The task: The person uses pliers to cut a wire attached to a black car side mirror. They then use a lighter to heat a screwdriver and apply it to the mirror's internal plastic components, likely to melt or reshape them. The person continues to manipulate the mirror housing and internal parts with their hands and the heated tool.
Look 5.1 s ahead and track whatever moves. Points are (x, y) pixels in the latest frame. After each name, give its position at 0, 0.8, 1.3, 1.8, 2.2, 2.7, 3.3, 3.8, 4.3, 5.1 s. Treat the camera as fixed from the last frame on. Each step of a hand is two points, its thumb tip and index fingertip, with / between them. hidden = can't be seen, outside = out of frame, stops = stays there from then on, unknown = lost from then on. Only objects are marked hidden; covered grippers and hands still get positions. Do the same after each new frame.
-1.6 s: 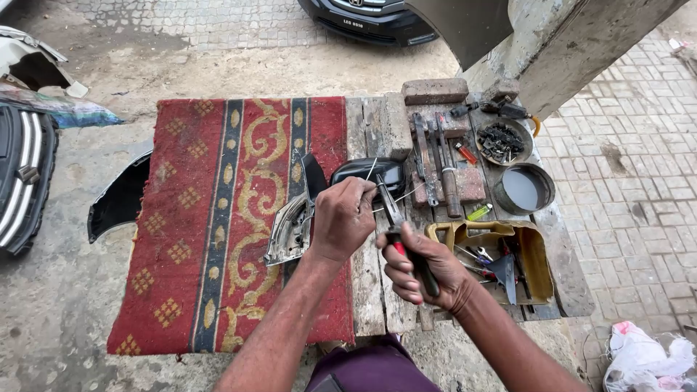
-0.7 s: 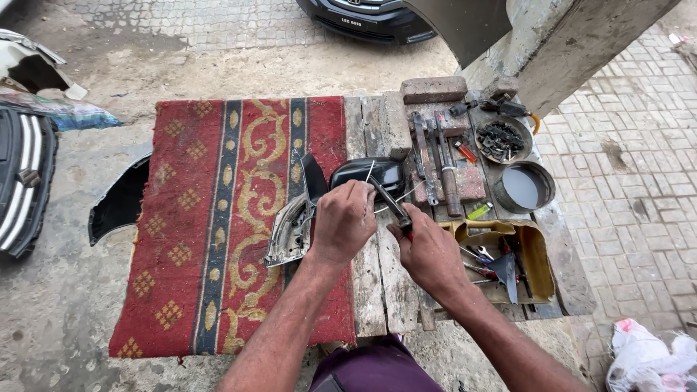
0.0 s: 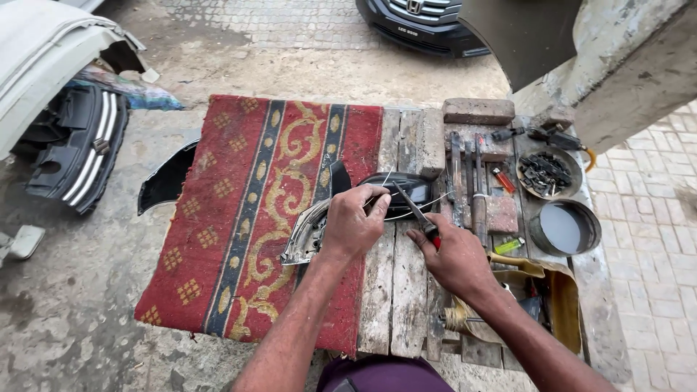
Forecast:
red-handled needle-nose pliers: (425, 224) (501, 157) (503, 149) (459, 184) (437, 236) (425, 252) (406, 260) (419, 252) (418, 251) (405, 246)
thin metal wire: (401, 216) (407, 219) (421, 234) (409, 253) (389, 256) (380, 261) (378, 252) (382, 255) (383, 257) (447, 257)
left hand: (384, 197)/(389, 192) (362, 197)/(369, 186) (370, 203)/(379, 194) (375, 221)/(386, 205) (380, 227)/(384, 221) (381, 225)/(380, 219) (378, 218)/(379, 213) (379, 219)/(381, 215) (381, 217)/(385, 214) (388, 232)/(392, 232)
right hand: (406, 238)/(418, 225) (504, 178)/(508, 178) (507, 167)/(508, 167) (452, 200)/(451, 198) (428, 252)/(438, 229) (417, 263)/(429, 243) (436, 240)/(397, 281) (409, 271)/(416, 245) (393, 260)/(406, 244) (393, 257)/(400, 233)

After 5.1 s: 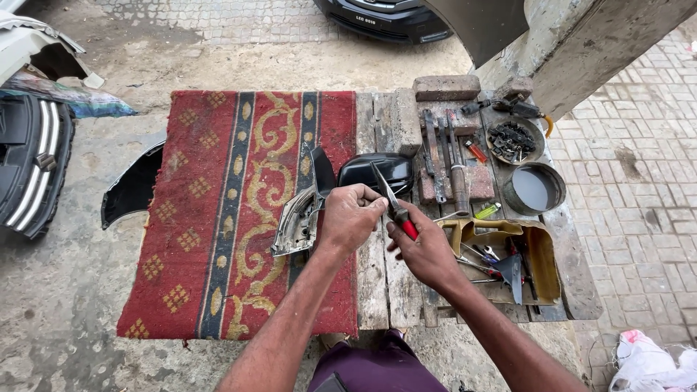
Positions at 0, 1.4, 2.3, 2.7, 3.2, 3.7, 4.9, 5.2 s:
red-handled needle-nose pliers: (399, 215) (403, 223) (417, 217) (412, 226) (408, 226) (413, 219) (405, 211) (409, 207)
thin metal wire: (440, 218) (381, 216) (393, 218) (394, 216) (389, 218) (393, 212) (383, 200) (385, 209)
left hand: (382, 202)/(385, 202) (378, 181)/(377, 174) (376, 187)/(375, 186) (385, 178)/(383, 185) (375, 181)/(374, 184) (370, 185)/(370, 188) (373, 172)/(381, 178) (380, 169)/(388, 176)
right hand: (389, 225)/(392, 203) (421, 212)/(379, 232) (407, 227)/(412, 201) (437, 210)/(393, 237) (402, 240)/(387, 242) (412, 242)/(408, 222) (395, 220)/(396, 203) (396, 214)/(397, 217)

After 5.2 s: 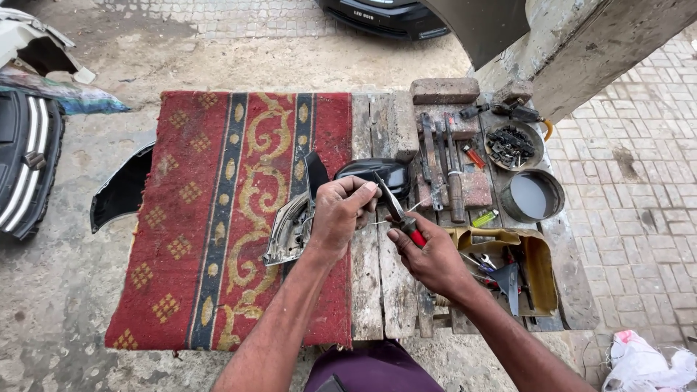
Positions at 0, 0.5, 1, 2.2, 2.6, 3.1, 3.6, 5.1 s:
red-handled needle-nose pliers: (404, 222) (465, 167) (468, 131) (411, 226) (391, 253) (398, 261) (396, 256) (410, 266)
thin metal wire: (379, 222) (384, 194) (381, 209) (286, 155) stops
black car side mirror: (367, 172) (367, 172) (367, 172) (367, 172) (367, 172) (362, 184) (360, 183) (366, 221)
left hand: (374, 184)/(381, 191) (363, 167)/(370, 157) (337, 182)/(344, 170) (247, 220)/(238, 200) (256, 238)/(250, 219) (291, 233)/(284, 228) (307, 189)/(297, 200) (326, 223)/(315, 220)
right hand: (390, 230)/(392, 232) (455, 189)/(459, 183) (470, 149)/(471, 146) (406, 245)/(407, 234) (394, 274)/(398, 248) (405, 261)/(407, 251) (403, 261)/(403, 255) (464, 243)/(464, 246)

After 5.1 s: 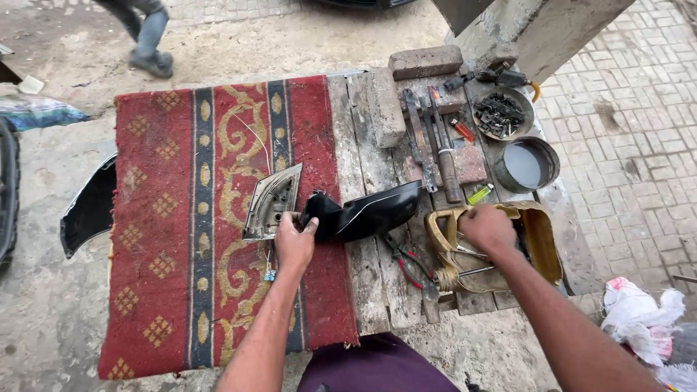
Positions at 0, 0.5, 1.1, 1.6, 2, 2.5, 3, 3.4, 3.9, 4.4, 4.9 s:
black car side mirror: (359, 216) (365, 215) (365, 216) (342, 230) (350, 259) (351, 271) (357, 270) (360, 270) (355, 273) stops
broken triangular black plastic piece: hidden (523, 245) (515, 227) (444, 177) (384, 170) (369, 166) (373, 163) (374, 162) (370, 165) (364, 169) (359, 167)
left hand: (317, 221)/(305, 220) (317, 218)/(307, 206) (314, 224)/(307, 221) (304, 188)/(295, 184) (297, 181)/(292, 184) (311, 172)/(309, 179) (317, 168)/(314, 177) (319, 168)/(315, 176) (313, 171)/(309, 179) (310, 171)/(306, 180) (305, 171)/(302, 179)
right hand: (463, 224)/(463, 226) (495, 254)/(516, 247) (512, 224)/(520, 218) (438, 183)/(443, 170) (383, 179)/(389, 170) (371, 171)/(375, 162) (375, 169)/(379, 155) (377, 170)/(381, 158) (375, 170)/(379, 157) (366, 175)/(370, 161) (362, 172)/(368, 156)

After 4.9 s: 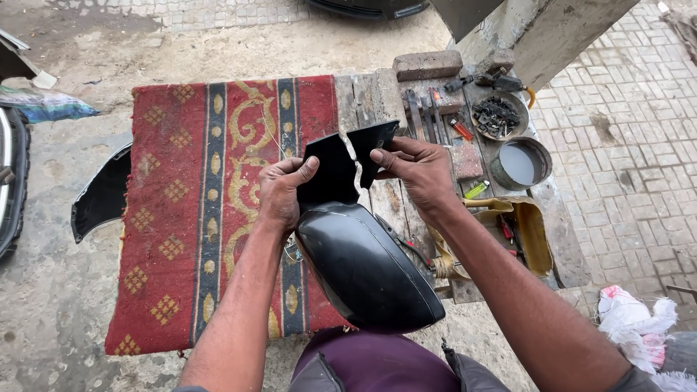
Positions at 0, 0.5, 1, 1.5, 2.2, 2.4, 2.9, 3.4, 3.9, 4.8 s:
black car side mirror: (355, 255) (351, 256) (350, 258) (351, 258) (355, 261) (355, 261) (357, 253) (359, 252) (355, 245) (360, 235)
broken triangular black plastic piece: (369, 145) (364, 144) (362, 148) (365, 145) (366, 149) (365, 148) (366, 139) (362, 137) (365, 128) (341, 205)
left hand: (316, 157)/(312, 164) (317, 159)/(313, 167) (312, 159)/(309, 166) (313, 157)/(310, 165) (318, 160)/(313, 168) (318, 162)/(313, 169) (320, 153)/(317, 163) (314, 157)/(312, 168) (330, 141)/(334, 149) (333, 165)/(329, 172)
right hand: (370, 153)/(376, 140) (364, 153)/(369, 138) (368, 162)/(369, 148) (370, 156)/(369, 145) (363, 159)/(362, 146) (362, 159)/(360, 148) (357, 166)/(360, 142) (345, 181)/(353, 133) (355, 160)/(357, 131) (358, 182)/(334, 176)

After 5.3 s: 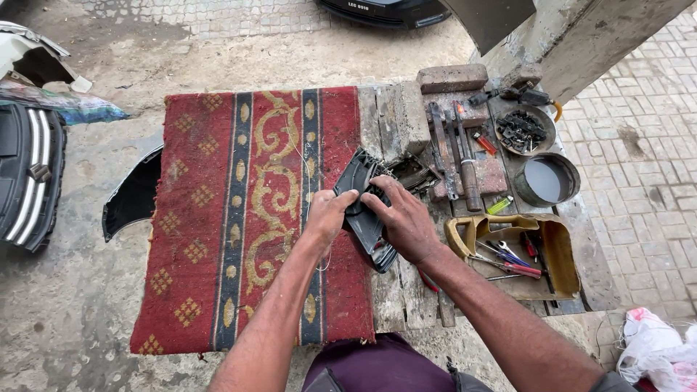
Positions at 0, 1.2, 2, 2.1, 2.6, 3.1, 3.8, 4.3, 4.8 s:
black car side mirror: (368, 223) (367, 210) (366, 206) (365, 205) (365, 201) (364, 201) (365, 203) (371, 198) (371, 195)
broken triangular black plastic piece: (369, 231) (376, 215) (381, 234) (377, 233) (384, 236) (388, 236) (390, 239) (389, 242) (386, 244)
left hand: (357, 198)/(359, 206) (352, 201)/(358, 213) (353, 205)/(361, 217) (351, 201)/(358, 213) (362, 213)/(365, 220) (369, 219)/(371, 219) (378, 223)/(379, 225) (380, 223)/(378, 222) (378, 228)/(377, 228)
right hand: (380, 205)/(364, 197) (381, 218)/(367, 189) (386, 225)/(389, 193) (379, 225)/(386, 198) (386, 226)/(383, 212) (389, 226)/(386, 216) (389, 230)/(388, 211) (392, 228)/(396, 211) (387, 230)/(387, 213)

